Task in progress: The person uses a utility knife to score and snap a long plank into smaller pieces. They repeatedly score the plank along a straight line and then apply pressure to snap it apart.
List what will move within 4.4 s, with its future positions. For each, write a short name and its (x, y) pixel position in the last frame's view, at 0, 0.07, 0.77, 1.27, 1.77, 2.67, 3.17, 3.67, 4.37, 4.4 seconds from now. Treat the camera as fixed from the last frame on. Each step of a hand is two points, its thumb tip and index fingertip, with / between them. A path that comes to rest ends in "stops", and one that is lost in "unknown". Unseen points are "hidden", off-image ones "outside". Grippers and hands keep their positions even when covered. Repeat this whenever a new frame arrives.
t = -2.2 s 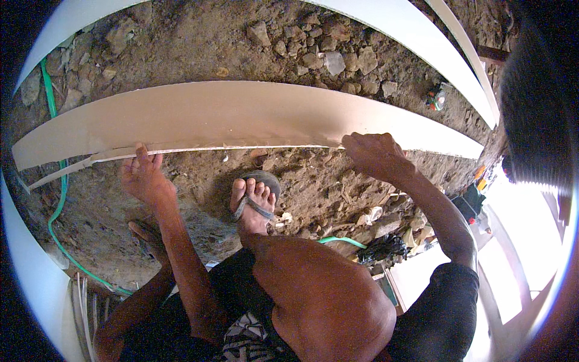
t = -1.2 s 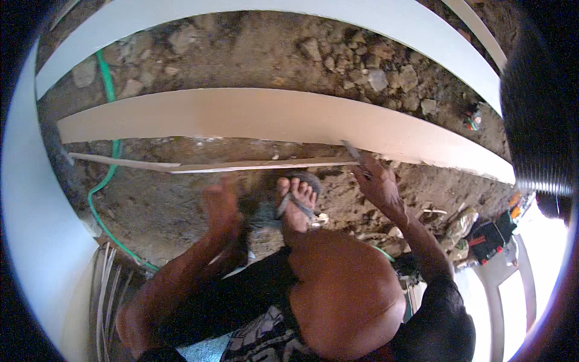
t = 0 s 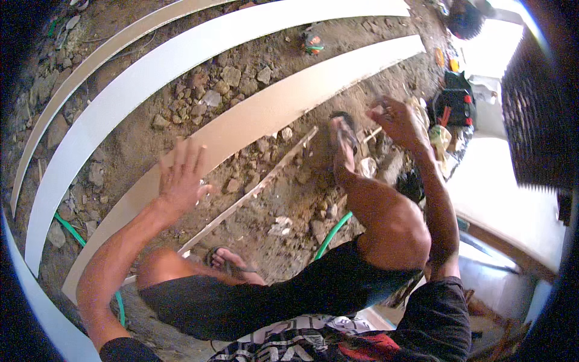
long beige plasterboard plank: (242, 125) (242, 125) (235, 139) (237, 136) (245, 132) (249, 131) (255, 130) (262, 127) (271, 129) (271, 129)
red utility knife: (380, 110) (351, 103) (289, 101) (293, 119) (291, 125) (307, 117) (338, 96) (353, 88) (360, 89) (362, 87)
left hand: (219, 180)/(220, 149) (237, 171)/(240, 147) (277, 135)/(279, 138) (274, 139)/(275, 141) (272, 139)/(274, 142) (274, 140)/(276, 140) (273, 141)/(274, 144) (272, 145)/(273, 148) (270, 134)/(271, 142) (270, 136)/(270, 144)
right hand: (362, 118)/(365, 111) (349, 115)/(348, 106) (300, 110)/(285, 102) (295, 124)/(287, 118) (295, 132)/(284, 123) (311, 120)/(305, 114) (338, 99)/(337, 96) (350, 96)/(351, 91) (356, 97)/(354, 92) (358, 94)/(357, 89)

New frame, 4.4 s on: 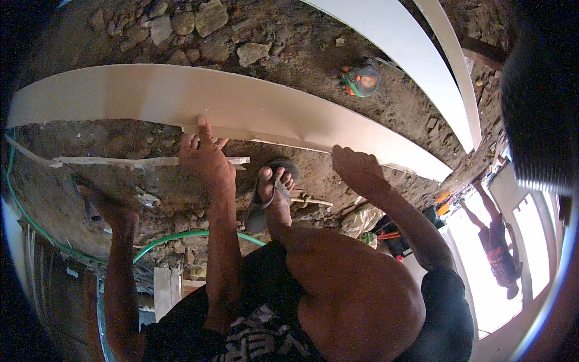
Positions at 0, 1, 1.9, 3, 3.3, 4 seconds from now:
long beige plasterboard plank: (222, 103) (237, 107) (270, 111) (314, 94) (315, 113) (315, 113)
red utility knife: (348, 159) (383, 169) (371, 169) (393, 200) (418, 175) (394, 157)
long thin plasterboard strip: hidden (315, 152) (308, 153) (403, 175) stops
left hand: (201, 119)/(201, 122) (201, 120)/(194, 121) (186, 143)/(155, 144) (309, 128)/(354, 105) (349, 174)/(368, 158) (362, 165)/(369, 158)
right hand: (338, 160)/(341, 156) (378, 169)/(380, 167) (368, 155)/(372, 159) (389, 205)/(387, 202) (416, 178)/(415, 175) (390, 159)/(389, 151)

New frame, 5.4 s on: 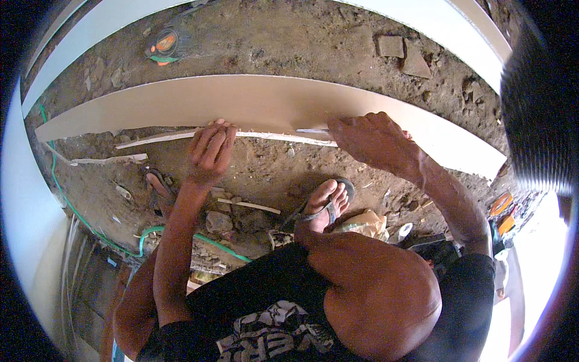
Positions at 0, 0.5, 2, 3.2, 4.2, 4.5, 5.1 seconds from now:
long beige plasterboard plank: (253, 102) (265, 105) (320, 113) (331, 107) (371, 119) (377, 121) (379, 121)
red utility knife: (348, 133) (367, 136) (477, 162) (468, 185) (473, 170) (472, 172) (467, 174)
left hand: (226, 138)/(232, 127) (228, 135)/(231, 128) (211, 135)/(213, 127) (402, 163)/(402, 156) (420, 169)/(431, 157) (432, 169)/(441, 162) (424, 167)/(435, 160)
right hand: (345, 136)/(347, 130) (370, 141)/(373, 136) (473, 168)/(472, 163) (467, 193)/(467, 186) (473, 175)/(473, 169) (472, 175)/(472, 169) (459, 177)/(457, 165)

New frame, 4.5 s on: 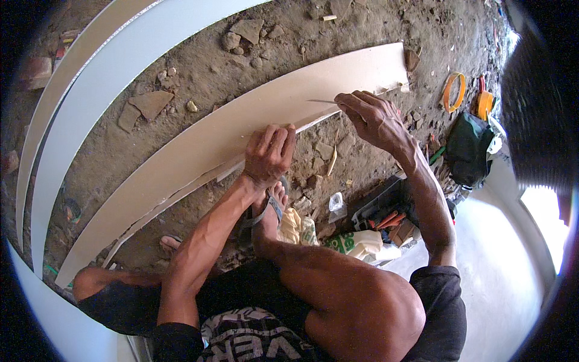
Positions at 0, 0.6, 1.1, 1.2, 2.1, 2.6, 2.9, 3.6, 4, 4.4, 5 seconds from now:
long beige plasterboard plank: (210, 143) (216, 139) (221, 130) (222, 128) (227, 126) (229, 122) (231, 121) (240, 117) (242, 117) (239, 118) (230, 119)
red utility knife: (346, 104) (349, 108) (373, 99) (376, 96) (390, 92) (406, 87) (435, 82) (428, 85) (428, 81) (450, 79) (403, 97)
long thin plasterboard strip: (233, 165) (233, 165) (233, 165) (233, 165) (233, 165) (233, 165) (233, 165) (233, 165) (233, 165) (233, 165) (260, 137)
left hand: (286, 144)/(289, 129) (277, 149)/(280, 133) (275, 147)/(280, 132) (275, 146)/(280, 132) (274, 144)/(279, 132) (271, 144)/(277, 132) (272, 144)/(277, 131) (271, 144)/(276, 132) (271, 145)/(276, 132) (272, 146)/(277, 133) (276, 137)/(274, 131)
right hand: (347, 108)/(343, 101) (339, 120)/(325, 110) (363, 109)/(349, 100) (365, 107)/(352, 99) (383, 103)/(370, 90) (399, 96)/(388, 85) (432, 90)/(420, 77) (422, 93)/(412, 80) (423, 89)/(412, 78) (446, 85)/(436, 72) (399, 76)/(398, 86)

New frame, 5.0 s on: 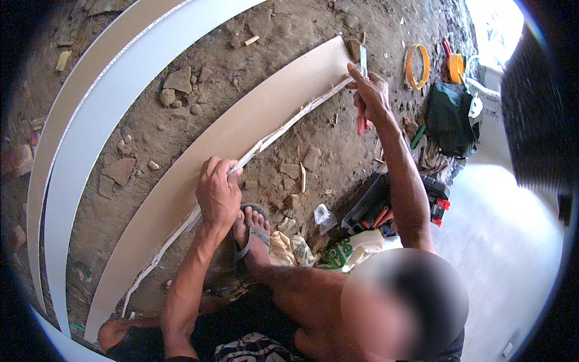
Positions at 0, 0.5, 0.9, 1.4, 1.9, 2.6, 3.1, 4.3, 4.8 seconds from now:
long beige plasterboard plank: (192, 167) (199, 165) (198, 166) (188, 176) (194, 173) (177, 164) (185, 149) stops
red utility knife: (363, 91) (365, 111) (293, 146) (272, 159) (272, 168) (268, 130) (283, 113) (354, 60) (341, 72)
long thin plasterboard strip: (237, 167) (249, 165) (251, 159) (240, 170) (239, 183) (263, 221) stops
left hand: (238, 171)/(235, 166) (241, 183)/(242, 166) (240, 180)/(245, 159) (222, 158)/(203, 131) (226, 117)/(203, 124) (217, 115)/(210, 134) (166, 191)/(165, 169) (146, 205)/(143, 199) (145, 204)/(141, 201)
right hand: (351, 71)/(355, 80) (364, 90)/(361, 93) (278, 124)/(289, 130) (261, 140)/(269, 140) (267, 147)/(270, 140) (248, 128)/(263, 102) (284, 98)/(292, 86) (352, 28)/(345, 38) (346, 36)/(335, 47)

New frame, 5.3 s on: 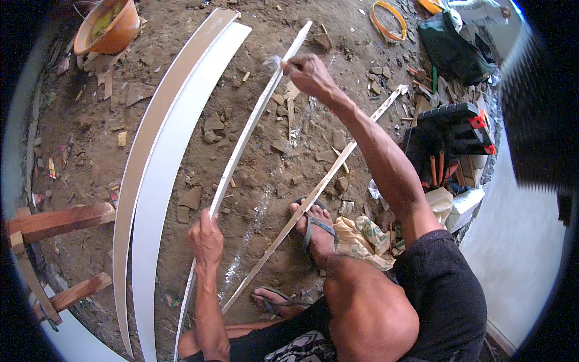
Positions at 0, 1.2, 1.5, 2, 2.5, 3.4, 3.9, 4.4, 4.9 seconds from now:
long beige plasterboard plank: (228, 170) (223, 182) (224, 183) (224, 185) (225, 184) (218, 201) (215, 218) stops
red utility knife: (297, 72) (291, 93) (287, 99) (269, 123) (271, 130) (251, 169) (263, 171) (265, 174) (256, 179)
left hand: (214, 216)/(212, 211) (215, 214)/(212, 209) (216, 215)/(213, 210) (215, 215)/(212, 210) (215, 215)/(212, 211) (216, 220)/(211, 214) (207, 249)/(202, 248) stops
right hand: (288, 56)/(292, 62) (272, 81)/(280, 97) (271, 92)/(275, 100) (255, 123)/(259, 125) (261, 115)/(264, 116) (239, 161)/(246, 165) (245, 153)/(251, 161) (245, 155)/(253, 163) (243, 165)/(246, 170)

